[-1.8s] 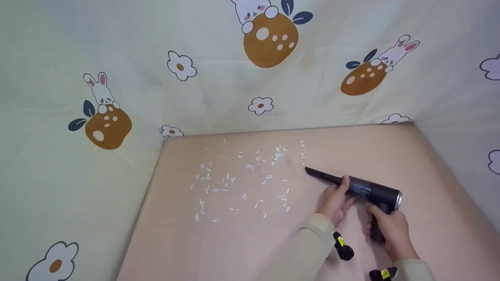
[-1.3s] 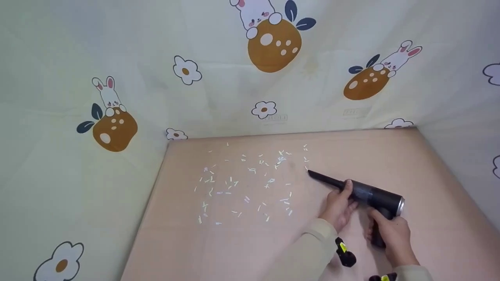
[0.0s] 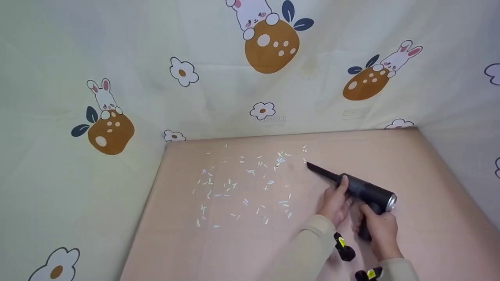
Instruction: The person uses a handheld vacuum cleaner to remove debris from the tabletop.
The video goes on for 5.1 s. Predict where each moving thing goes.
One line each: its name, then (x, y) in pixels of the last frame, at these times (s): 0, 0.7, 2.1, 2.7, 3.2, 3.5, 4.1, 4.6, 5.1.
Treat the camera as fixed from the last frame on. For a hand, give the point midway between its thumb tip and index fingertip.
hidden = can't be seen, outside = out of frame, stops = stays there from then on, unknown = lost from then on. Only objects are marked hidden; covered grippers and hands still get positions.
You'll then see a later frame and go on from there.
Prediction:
black handheld vacuum cleaner: (365, 191) (361, 185) (352, 179) (346, 176) (344, 174) (344, 174) (342, 175) stops
left hand: (344, 180) (341, 175) (333, 168) (327, 165) (325, 163) (324, 163) (322, 164) (320, 166) (317, 168)
right hand: (359, 210) (354, 204) (343, 194) (336, 192) (334, 191) (334, 191) (334, 195) stops

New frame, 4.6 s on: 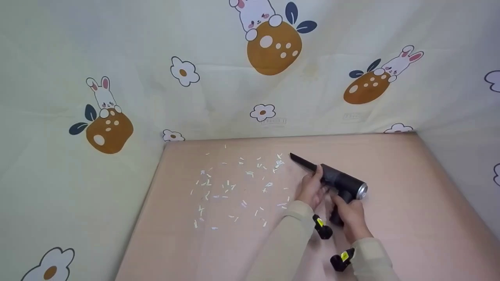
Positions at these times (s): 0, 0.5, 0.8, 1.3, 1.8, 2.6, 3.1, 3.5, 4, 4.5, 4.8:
black handheld vacuum cleaner: (339, 180) (338, 180) (337, 180) (337, 182) (337, 183) (341, 187) (344, 190) (347, 192) (349, 194) (354, 197) (354, 199)
left hand: (319, 169) (316, 171) (316, 171) (315, 174) (315, 176) (319, 181) (322, 184) (324, 187) (325, 190) (331, 194) (331, 196)
right hand: (331, 200) (332, 201) (332, 201) (332, 204) (335, 206) (341, 211) (347, 214) (351, 219) (355, 221) (361, 224) (361, 225)

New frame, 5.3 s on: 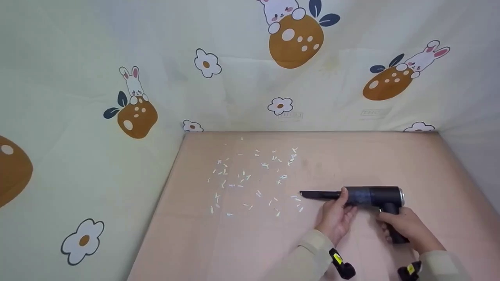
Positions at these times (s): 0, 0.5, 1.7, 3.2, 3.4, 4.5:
black handheld vacuum cleaner: (368, 197) (367, 198) (368, 200) (357, 195) (355, 195) (346, 196)
left hand: (345, 193) (344, 195) (343, 199) (333, 192) (332, 192) (323, 195)
right hand: (376, 220) (376, 222) (377, 226) (364, 220) (362, 219) (355, 220)

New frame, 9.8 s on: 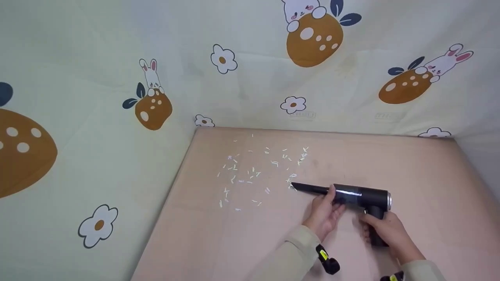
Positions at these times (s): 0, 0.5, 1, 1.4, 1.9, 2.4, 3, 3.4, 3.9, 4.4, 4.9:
black handheld vacuum cleaner: (355, 196) (352, 194) (351, 191) (346, 190) (351, 190) (356, 190) (359, 191) (360, 189) (357, 186) stops
left hand: (332, 190) (329, 188) (328, 184) (324, 183) (328, 183) (333, 183) (335, 182) (335, 180) (333, 177) stops
right hand: (358, 220) (356, 218) (353, 215) (349, 214) (354, 213) (358, 214) (362, 216) (361, 214) (355, 212) stops

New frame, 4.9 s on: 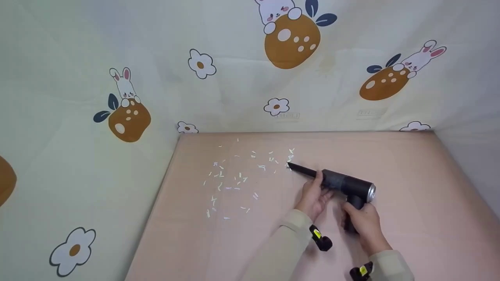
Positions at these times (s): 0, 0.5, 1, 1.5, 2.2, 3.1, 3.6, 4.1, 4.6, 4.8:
black handheld vacuum cleaner: (343, 183) (341, 182) (346, 185) (354, 190) (356, 192) (357, 194) stops
left hand: (319, 174) (317, 174) (316, 175) (305, 175) (298, 175) (298, 174) (295, 175) (292, 172) stops
right hand: (341, 209) (341, 207) (347, 208) (354, 212) (357, 214) (358, 215) stops

